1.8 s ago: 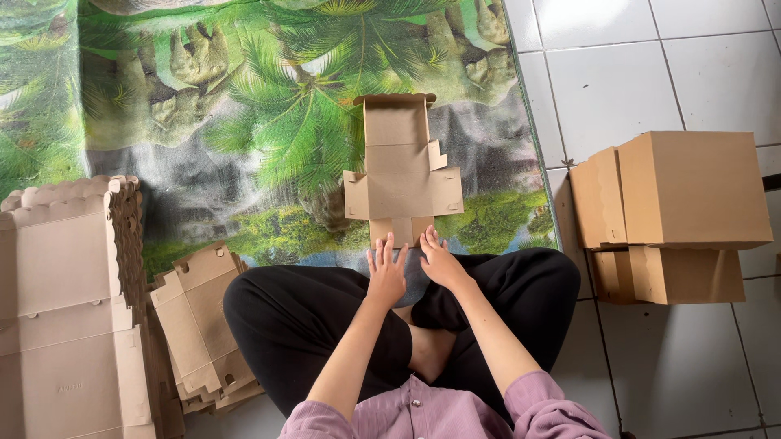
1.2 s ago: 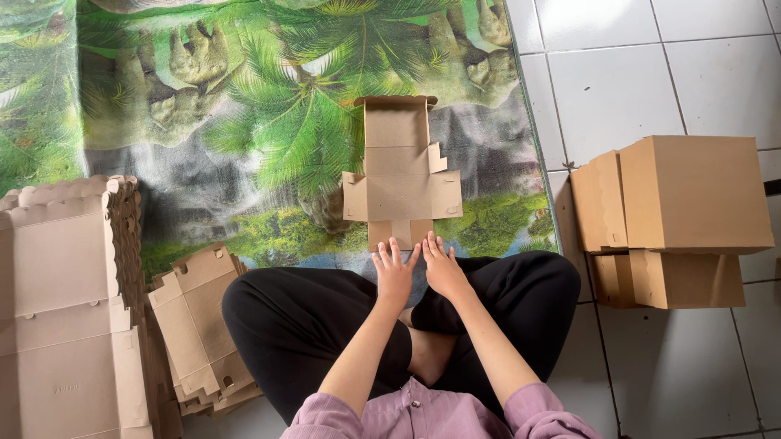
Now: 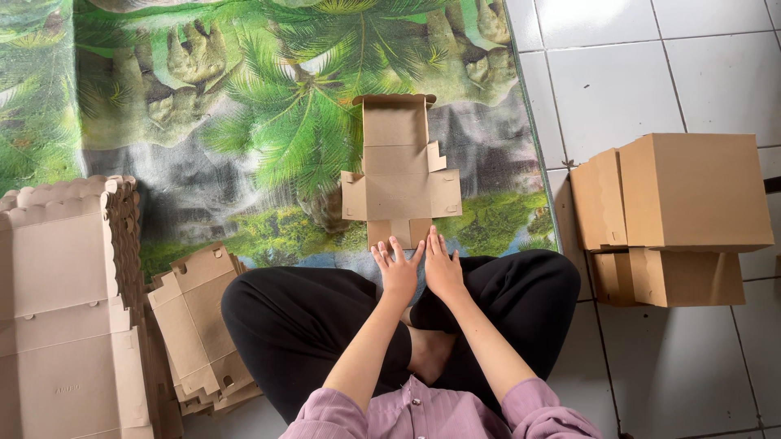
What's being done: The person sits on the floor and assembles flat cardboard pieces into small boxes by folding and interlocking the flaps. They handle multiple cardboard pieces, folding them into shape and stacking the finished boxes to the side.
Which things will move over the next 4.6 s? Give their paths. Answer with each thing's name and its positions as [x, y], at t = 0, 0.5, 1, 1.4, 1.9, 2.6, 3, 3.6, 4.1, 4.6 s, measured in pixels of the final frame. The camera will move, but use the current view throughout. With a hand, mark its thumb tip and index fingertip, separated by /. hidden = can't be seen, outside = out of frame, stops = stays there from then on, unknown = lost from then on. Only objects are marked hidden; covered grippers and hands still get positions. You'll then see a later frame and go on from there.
brown cardboard box blank: [398, 174] [398, 175] [398, 175] [397, 174] [398, 175] [402, 178] [403, 179] [405, 186] [412, 188] [413, 187]
left hand: [408, 263]/[424, 242] [408, 266]/[424, 243] [406, 267]/[424, 243] [408, 266]/[423, 245] [409, 267]/[423, 245] [404, 272]/[422, 248] [367, 250]/[368, 240] [390, 254]/[388, 251] [390, 260]/[389, 251] [391, 260]/[388, 250]
right hand: [434, 268]/[429, 236] [433, 260]/[428, 238] [429, 256]/[428, 233] [426, 243]/[427, 219] [429, 248]/[428, 226] [426, 267]/[424, 247] [430, 274]/[428, 244] [420, 266]/[394, 246] [405, 278]/[387, 253] [404, 264]/[388, 239]

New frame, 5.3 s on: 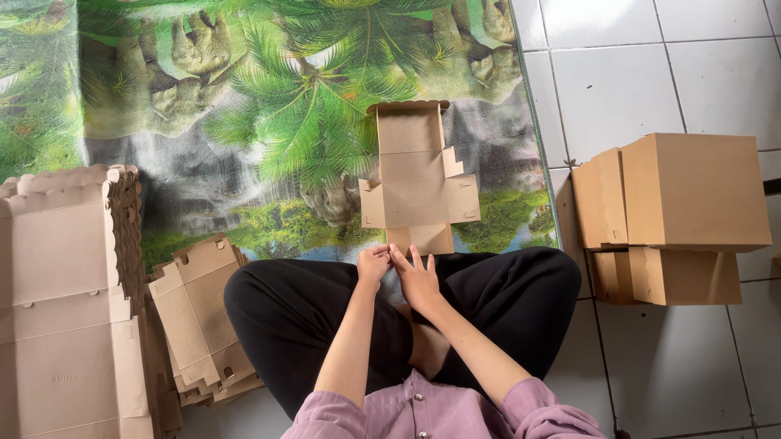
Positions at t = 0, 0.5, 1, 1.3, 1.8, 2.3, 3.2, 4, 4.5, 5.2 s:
brown cardboard box blank: [414, 182] [413, 181] [413, 180] [412, 180] [412, 180] [412, 181] [406, 187] stops
left hand: [390, 255]/[390, 246] [388, 251]/[389, 244] [387, 251]/[387, 244] [390, 252]/[389, 244] [389, 255]/[389, 245] [387, 254]/[388, 245] [390, 264]/[385, 249] [405, 264]/[418, 239] [415, 266]/[424, 240] [414, 268]/[423, 242]
right hand: [409, 280]/[393, 256] [404, 271]/[389, 248] [402, 258]/[387, 235] [400, 256]/[386, 231] [405, 273]/[388, 245] [445, 234]/[430, 224] [454, 239]/[443, 215] [434, 264]/[423, 232] [436, 266]/[429, 237] [432, 249]/[429, 221]

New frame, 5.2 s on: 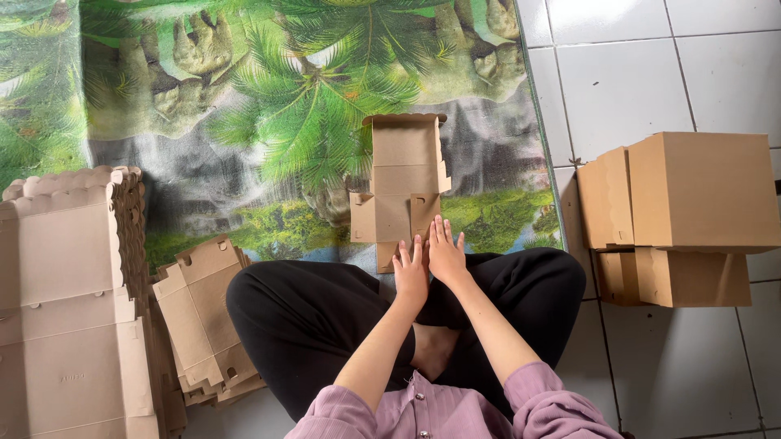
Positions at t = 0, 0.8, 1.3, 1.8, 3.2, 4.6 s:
right hand: [435, 251]/[433, 223] [428, 242]/[432, 202] [429, 240]/[433, 199] [443, 262]/[434, 226] [431, 245]/[433, 218] [432, 250]/[429, 225]

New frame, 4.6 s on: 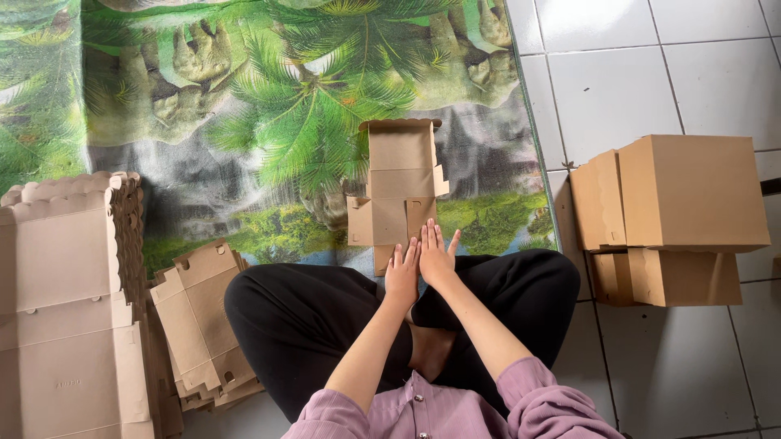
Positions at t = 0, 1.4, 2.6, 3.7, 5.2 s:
left hand: [409, 281]/[419, 245] [368, 257]/[355, 244] [394, 277]/[388, 249] [383, 268]/[384, 251] [393, 290]/[389, 266]
right hand: [428, 252]/[425, 227] [425, 278]/[392, 253] [395, 252]/[377, 234] [389, 237]/[372, 202] [387, 263]/[374, 233]

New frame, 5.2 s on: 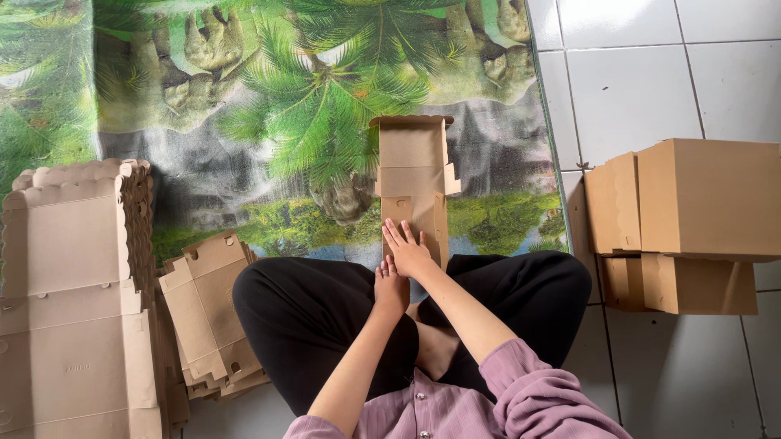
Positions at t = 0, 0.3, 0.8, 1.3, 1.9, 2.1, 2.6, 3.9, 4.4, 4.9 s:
right hand: [396, 259]/[384, 228] [407, 267]/[386, 237] [399, 266]/[385, 243] [399, 261]/[386, 235] [401, 253]/[381, 228] [394, 241]/[378, 215] [394, 238]/[380, 204] [455, 212]/[456, 183] [447, 227]/[435, 189] [446, 207]/[437, 170]

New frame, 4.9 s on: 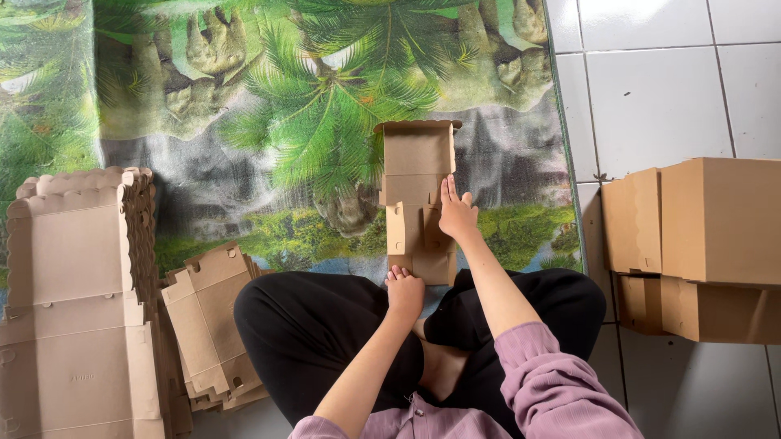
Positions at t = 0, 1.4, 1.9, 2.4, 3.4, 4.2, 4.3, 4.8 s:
right hand: [453, 221]/[445, 182] [454, 224]/[444, 183] [453, 217]/[444, 176] [456, 232]/[445, 194] [403, 223]/[386, 192] [399, 209]/[382, 181] [397, 215]/[382, 188] [403, 214]/[382, 187]

